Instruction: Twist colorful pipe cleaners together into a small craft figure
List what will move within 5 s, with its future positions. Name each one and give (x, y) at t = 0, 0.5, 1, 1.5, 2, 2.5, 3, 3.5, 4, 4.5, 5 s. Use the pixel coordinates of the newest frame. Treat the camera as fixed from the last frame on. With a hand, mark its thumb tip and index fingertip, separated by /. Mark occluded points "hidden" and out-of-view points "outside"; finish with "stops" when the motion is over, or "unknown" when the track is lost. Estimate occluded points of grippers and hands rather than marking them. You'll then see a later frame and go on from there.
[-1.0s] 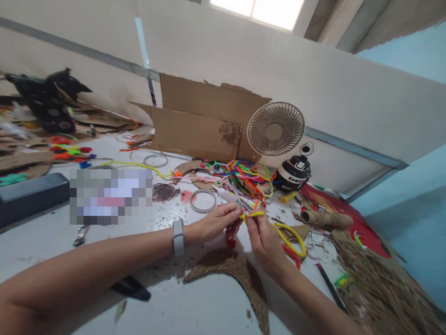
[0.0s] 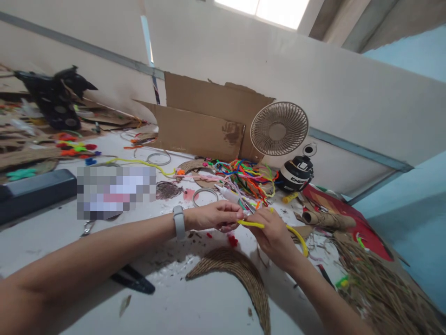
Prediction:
yellow pipe cleaner figure: (248, 223) (250, 218) (245, 230) (247, 227) (248, 224) (248, 223) (244, 215) (243, 215) (249, 211) (247, 213) (248, 208)
left hand: (245, 215)/(237, 222) (245, 213)/(243, 223) (247, 225)/(238, 237) (249, 231)/(239, 237) (248, 223)/(238, 233) (243, 221)/(242, 227) (245, 212)/(244, 219) (245, 205)/(233, 222) (245, 202)/(237, 221) (244, 204)/(235, 225) (246, 201)/(236, 220)
right hand: (248, 223)/(242, 224) (261, 216)/(252, 215) (260, 220)/(248, 221) (261, 221)/(253, 224) (258, 221)/(251, 222) (256, 220)/(254, 223) (246, 226)/(244, 229) (251, 225)/(246, 220) (251, 223)/(245, 216) (251, 224)/(244, 217) (247, 216)/(245, 222)

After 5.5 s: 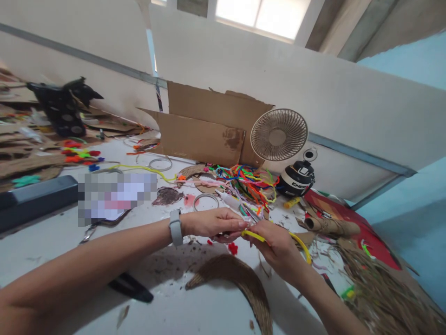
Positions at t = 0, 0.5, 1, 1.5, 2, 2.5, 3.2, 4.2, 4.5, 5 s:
yellow pipe cleaner figure: (251, 234) (243, 250) (250, 226) (249, 230) (244, 229) (248, 233) (250, 238) (248, 238) (251, 236) (250, 230)
left hand: (248, 222)/(228, 237) (246, 241)/(221, 246) (246, 215)/(243, 241) (251, 235)/(245, 245) (251, 234)/(245, 243) (251, 238)/(246, 241) (246, 236)/(243, 245) (250, 239)/(243, 248) (250, 239)/(244, 247) (248, 233)/(242, 242)
right hand: (250, 237)/(244, 239) (247, 240)/(245, 242) (263, 225)/(253, 225) (261, 229)/(251, 226) (256, 231)/(249, 227) (259, 232)/(251, 231) (259, 231)/(251, 234) (257, 232)/(249, 227) (265, 232)/(257, 218) (260, 229)/(259, 234)

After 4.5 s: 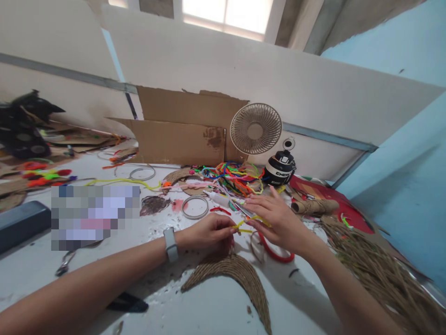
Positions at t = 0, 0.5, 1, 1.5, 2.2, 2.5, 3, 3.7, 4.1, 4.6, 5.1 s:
yellow pipe cleaner figure: (239, 228) (238, 222) (236, 210) (230, 218) (231, 209) (235, 207) (233, 207) (232, 212) stops
left hand: (239, 231)/(234, 239) (236, 225)/(232, 235) (234, 209)/(233, 216) (233, 209)/(225, 225) (223, 198)/(224, 214) (226, 203)/(230, 212) (228, 207)/(229, 216) stops
right hand: (251, 221)/(242, 210) (247, 220)/(247, 225) (240, 220)/(240, 228) (241, 222)/(239, 226) (235, 216)/(233, 222) (240, 216)/(237, 217) (238, 218)/(235, 220) (233, 220)/(232, 227) stops

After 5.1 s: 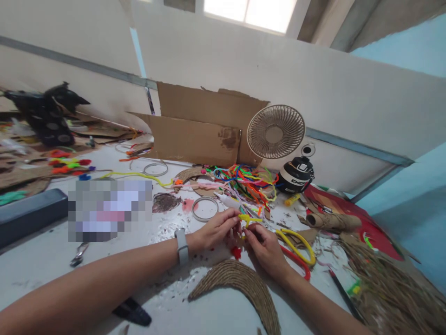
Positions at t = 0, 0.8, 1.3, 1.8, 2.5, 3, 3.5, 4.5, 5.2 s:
yellow pipe cleaner figure: (247, 221) (245, 222) (246, 222) (246, 227) (245, 232) (248, 241) (245, 256) (243, 243) (253, 234)
left hand: (240, 218)/(244, 222) (244, 222)/(245, 224) (242, 220)/(244, 225) (243, 219)/(241, 228) (246, 221)/(241, 230) (250, 233)/(241, 240) (248, 250)/(237, 254) (252, 249)/(241, 258) (245, 231)/(245, 242)
right hand: (246, 231)/(243, 235) (245, 233)/(242, 239) (245, 233)/(243, 239) (244, 235)/(240, 240) (243, 242)/(240, 244) (245, 248)/(239, 246) (249, 246)/(249, 249) (254, 239)/(250, 243) (269, 229)/(264, 233)

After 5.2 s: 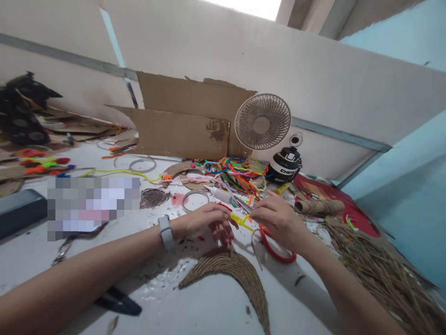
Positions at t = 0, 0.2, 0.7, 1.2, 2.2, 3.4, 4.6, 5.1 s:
yellow pipe cleaner figure: (241, 221) (240, 223) (238, 226) (236, 227) (238, 222) (235, 221) (246, 232) (241, 224)
left hand: (233, 219)/(234, 229) (231, 218)/(235, 232) (230, 224)/(236, 235) (234, 226)/(234, 239) (236, 226)/(232, 237) (236, 211)/(225, 231) (245, 233)/(241, 246) (241, 223)/(237, 235)
right hand: (256, 215)/(252, 219) (256, 215)/(251, 220) (254, 216)/(248, 221) (254, 218)/(246, 224) (250, 221)/(246, 224) (244, 232)/(234, 228) (248, 212)/(249, 217) (247, 209)/(247, 215)

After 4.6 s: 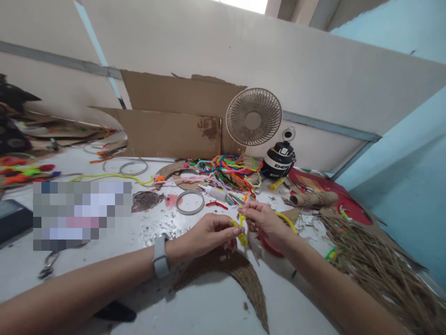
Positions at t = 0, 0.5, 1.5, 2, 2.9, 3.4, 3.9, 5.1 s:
yellow pipe cleaner figure: (240, 229) (235, 221) (222, 194) (212, 181) (220, 196) (219, 199) (220, 197) (224, 201)
scissors with red and yellow handles: (275, 229) (275, 229) (264, 222) (264, 200) (250, 216) (252, 215) (260, 210) (270, 217)
left hand: (240, 229)/(236, 242) (235, 220)/(232, 232) (223, 194)/(219, 202) (214, 184)/(212, 188) (221, 193)/(219, 200) (221, 193)/(217, 201) (220, 191)/(217, 200) (224, 199)/(226, 185)
right hand: (242, 209)/(244, 214) (241, 206)/(242, 211) (278, 233)/(276, 224) (264, 205)/(266, 208) (262, 221)/(242, 222) (253, 223)/(251, 229) (252, 214)/(259, 221) (230, 213)/(233, 219)

